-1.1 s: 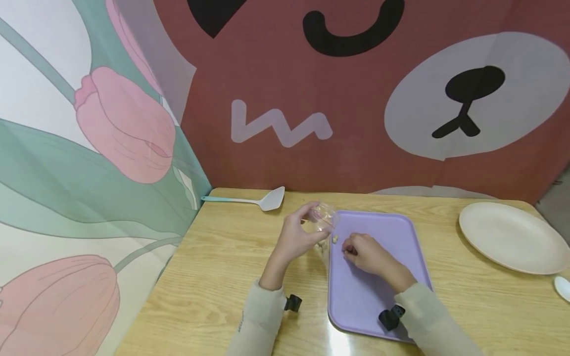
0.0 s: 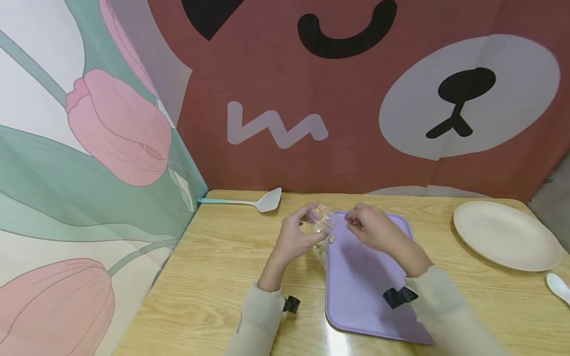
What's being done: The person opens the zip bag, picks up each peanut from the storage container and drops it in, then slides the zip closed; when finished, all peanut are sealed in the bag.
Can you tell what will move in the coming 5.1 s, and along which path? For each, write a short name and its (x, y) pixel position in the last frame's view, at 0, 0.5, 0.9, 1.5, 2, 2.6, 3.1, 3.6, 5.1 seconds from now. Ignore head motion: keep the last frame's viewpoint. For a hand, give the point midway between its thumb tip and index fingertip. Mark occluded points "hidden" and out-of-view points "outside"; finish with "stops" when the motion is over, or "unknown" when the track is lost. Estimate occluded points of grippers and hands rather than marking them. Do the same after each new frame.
small tan peanut: (347, 223) (340, 210) (331, 209) hidden hidden hidden hidden hidden hidden
small tan peanut: (331, 239) (331, 239) (331, 239) (331, 239) (331, 239) (331, 239) (331, 239) (331, 239) (340, 231)
right hand: (349, 225) (343, 212) (334, 213) (323, 215) (325, 216) (345, 207) (347, 216) (338, 235) (343, 233)

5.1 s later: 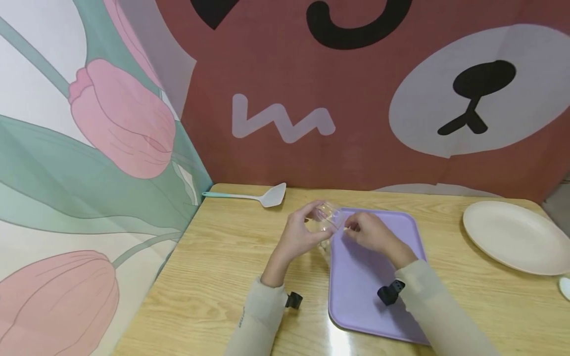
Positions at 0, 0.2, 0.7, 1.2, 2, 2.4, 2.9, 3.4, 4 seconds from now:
clear plastic zip bag: (327, 227) (329, 228) (330, 231) (329, 230) (327, 231) (328, 231) (329, 226) (341, 225) (348, 234)
small tan peanut: (346, 229) (348, 225) (349, 211) (342, 202) hidden hidden hidden hidden hidden
right hand: (348, 232) (351, 227) (351, 213) (345, 207) (331, 212) (333, 212) (343, 230) (358, 223) (375, 226)

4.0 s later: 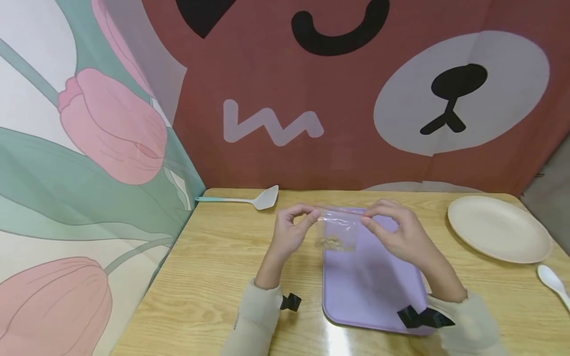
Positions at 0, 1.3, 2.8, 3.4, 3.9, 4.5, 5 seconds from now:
clear plastic zip bag: (338, 230) (344, 238) (347, 246) (350, 248) (355, 245) (354, 244) (317, 268)
left hand: (321, 214) (335, 220) (350, 232) (351, 233) (344, 230) (339, 228) (299, 259)
right hand: (363, 222) (365, 226) (352, 235) (353, 236) (365, 233) (380, 232) (342, 264)

